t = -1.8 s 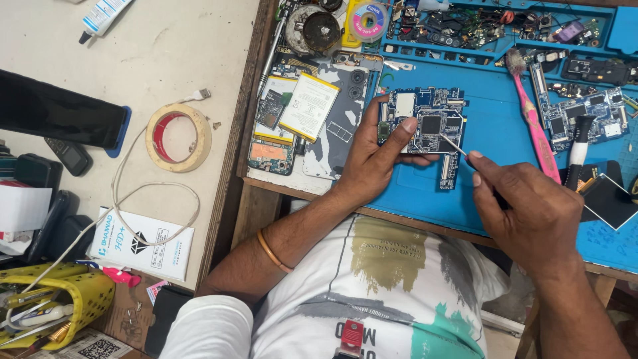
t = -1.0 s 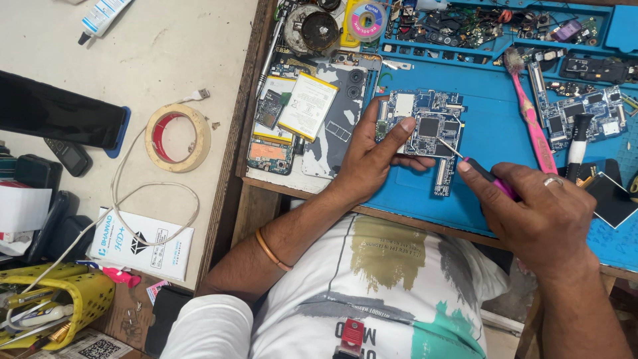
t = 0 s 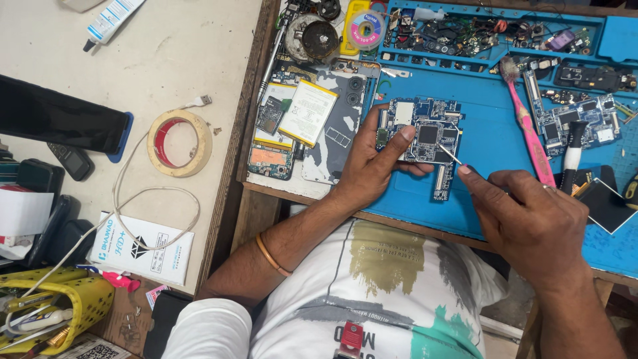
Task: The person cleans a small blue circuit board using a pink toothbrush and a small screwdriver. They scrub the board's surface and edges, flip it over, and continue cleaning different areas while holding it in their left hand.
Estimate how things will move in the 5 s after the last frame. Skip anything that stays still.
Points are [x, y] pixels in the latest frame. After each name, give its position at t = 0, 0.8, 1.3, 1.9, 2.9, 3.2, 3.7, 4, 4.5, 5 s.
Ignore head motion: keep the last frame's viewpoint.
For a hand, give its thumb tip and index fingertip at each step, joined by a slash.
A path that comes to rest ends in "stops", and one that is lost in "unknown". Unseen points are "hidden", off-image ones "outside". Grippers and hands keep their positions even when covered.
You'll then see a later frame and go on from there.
small blue circuit board: [424, 132] [425, 132] [437, 145] [422, 125] [423, 146] [426, 157] [444, 143] [473, 155] [488, 155] [488, 155]
small pink and black screwdriver: [463, 166] [461, 165] [556, 184] [528, 158] [481, 166] [490, 162] [543, 163] [562, 172] [569, 156] outside
left hand: [408, 129]/[407, 105] [410, 132]/[408, 107] [423, 144]/[426, 121] [410, 141]/[409, 123] [421, 159]/[414, 136] [425, 168]/[419, 151] [435, 163]/[438, 144] [447, 176]/[446, 168] [451, 185]/[455, 157] [451, 188]/[454, 157]
right hand: [476, 194]/[463, 172] [477, 194]/[465, 174] [523, 161]/[530, 150] [527, 166]/[524, 148] [483, 171]/[494, 146] [483, 171]/[494, 152] [511, 167]/[508, 163] [529, 171]/[550, 159] [544, 169]/outside [582, 182]/outside

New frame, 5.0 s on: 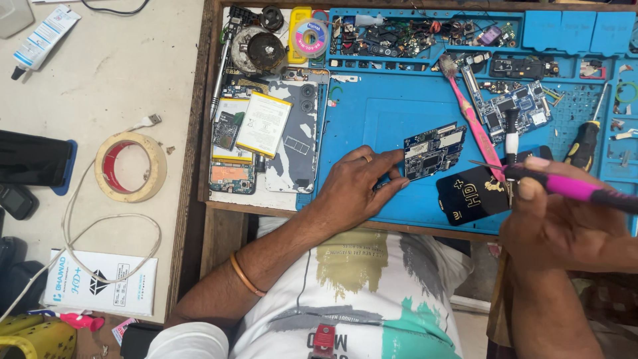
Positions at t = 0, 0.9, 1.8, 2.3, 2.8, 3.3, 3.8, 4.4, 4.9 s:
small blue circuit board: [434, 152] [433, 148] [428, 149] [404, 138] [406, 154] [409, 161] stops
small pink and black screwdriver: [563, 185] [489, 153] [510, 151] [459, 141] [452, 138] [454, 140] [462, 141] stops
left hand: [405, 186]/[404, 156] [407, 186]/[408, 160] [401, 183]/[399, 160] [399, 182]/[397, 138] [406, 201]/[410, 166] [406, 204]/[410, 166] [408, 209]/[413, 180] stops
right hand: [514, 170]/[597, 161] [467, 156]/[508, 143] [491, 166]/[590, 151] [451, 159]/[445, 150] [439, 161]/[437, 157] [442, 162]/[443, 156] [450, 163]/[450, 164] stops

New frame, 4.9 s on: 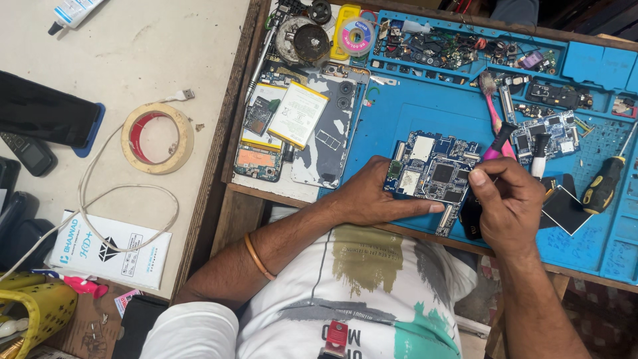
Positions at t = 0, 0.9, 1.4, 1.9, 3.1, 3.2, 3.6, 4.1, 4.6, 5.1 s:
small blue circuit board: [434, 170] [441, 165] [414, 126] [416, 126] [407, 138] [413, 126] [424, 135] [427, 134] [429, 129] [423, 122]
small pink and black screwdriver: [490, 155] [501, 150] [436, 174] [374, 198] stops
pink toothbrush: [496, 120] [496, 120] [496, 120] [479, 140] [465, 155] [453, 162] [451, 156] [453, 155] stops
left hand: [434, 213]/[441, 187] [431, 203]/[440, 184] [407, 159]/[416, 152] [408, 161]/[413, 146] [416, 172]/[381, 103] [415, 168]/[380, 103] [414, 173]/[392, 99] [369, 114]/[390, 105] [381, 119]/[403, 98] [375, 115]/[398, 97]
right hand: [475, 174]/[472, 175] [486, 167]/[482, 173] [507, 148]/[519, 141] [504, 155]/[513, 157] [480, 176]/[487, 165] [475, 181]/[482, 168] [472, 183]/[477, 166] [469, 180]/[473, 164] [470, 174]/[478, 162] [473, 173]/[481, 160]

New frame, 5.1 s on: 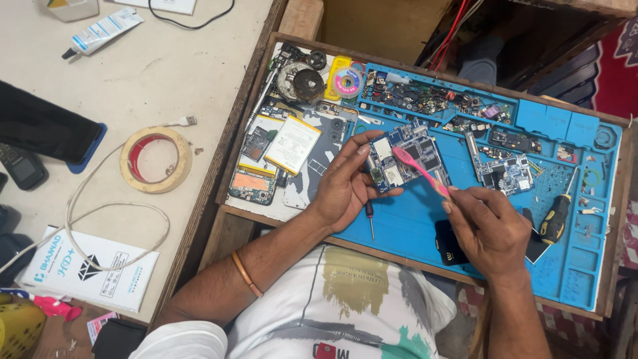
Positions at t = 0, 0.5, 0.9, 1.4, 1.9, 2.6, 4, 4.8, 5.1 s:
small blue circuit board: [404, 157] [401, 154] [400, 152] [409, 159] [395, 151] [381, 129] [388, 141] [401, 166] [400, 176]
pink toothbrush: [435, 182] [449, 180] [436, 186] [450, 177] [440, 183] [397, 192] [418, 165] [451, 172] [441, 172]
left hand: [363, 148]/[382, 135] [364, 149]/[379, 138] [363, 150]/[377, 138] [380, 167]/[386, 137] [377, 166]/[371, 137] [360, 151]/[347, 124] [378, 153]/[371, 125] [386, 162]/[388, 139] [382, 157]/[394, 148]
right hand: [447, 202]/[453, 190] [458, 197]/[467, 186] [451, 204]/[457, 194] [461, 195]/[470, 188] [451, 202]/[459, 192] [369, 222]/[389, 206] [425, 204]/[430, 173] [479, 198]/[463, 177] [468, 199]/[453, 177]

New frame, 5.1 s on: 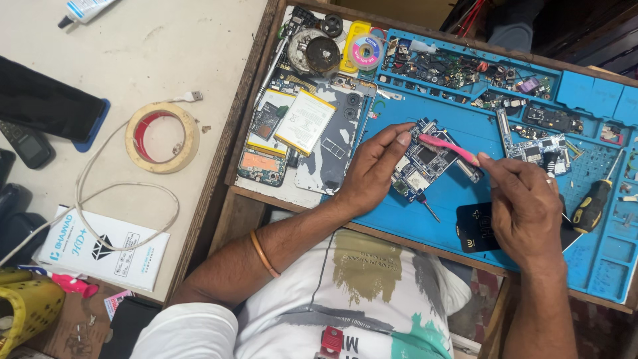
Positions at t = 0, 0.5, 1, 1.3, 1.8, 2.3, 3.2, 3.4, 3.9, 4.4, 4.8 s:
small blue circuit board: [424, 160] [423, 157] [425, 145] [423, 144] [425, 145] [427, 147] [426, 145] [425, 151] [425, 156] [421, 151] [416, 127]
pink toothbrush: [469, 157] [459, 170] [458, 169] [472, 167] [468, 162] [482, 152] [473, 157] [480, 162] [479, 167] [475, 170] [455, 158]
left hand: [405, 138]/[418, 128] [399, 132]/[416, 125] [401, 135]/[408, 115] [400, 136]/[408, 115] [402, 139]/[409, 117] [404, 140]/[412, 119] [400, 140]/[409, 118] [400, 138]/[412, 121] [406, 142]/[418, 130] [399, 137]/[408, 124] [400, 139]/[387, 104]
right hand: [497, 186]/[483, 162] [484, 199]/[474, 174] [488, 200]/[473, 173] [503, 196]/[486, 171] [490, 197]/[481, 167] [495, 185]/[492, 158] [492, 190]/[489, 165] [505, 189]/[500, 164] [504, 192]/[496, 167] [504, 198]/[495, 170] [458, 197]/[467, 163]

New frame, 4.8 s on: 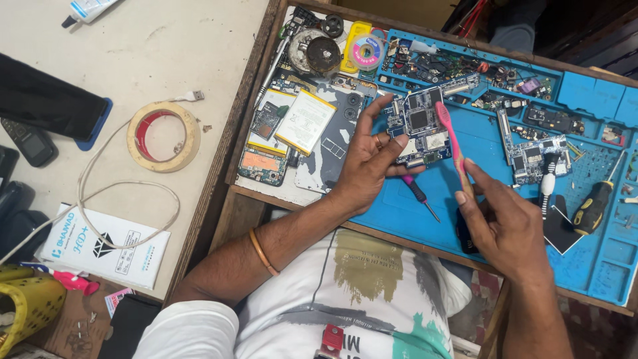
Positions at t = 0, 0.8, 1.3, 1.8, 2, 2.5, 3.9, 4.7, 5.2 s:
small blue circuit board: [419, 127] [431, 137] [426, 143] [431, 150] [428, 150] [432, 158] [430, 155] [427, 140] [428, 145]
pink toothbrush: [458, 158] [460, 150] [479, 164] [466, 167] [482, 164] [482, 161] [472, 156] [460, 161] [540, 133]
left hand: [402, 138]/[389, 104] [415, 147]/[408, 106] [408, 142]/[407, 105] [410, 143]/[419, 117] [406, 143]/[414, 119] [412, 149]/[423, 124] [406, 140]/[419, 121] [401, 135]/[410, 115] [403, 136]/[411, 116]
right hand: [461, 197]/[470, 162] [464, 188]/[472, 156] [506, 195]/[498, 167] [502, 196]/[485, 169] [511, 193]/[498, 164] [510, 190]/[496, 160] [500, 189]/[489, 158] [476, 192]/[471, 165] [534, 172]/[552, 144]

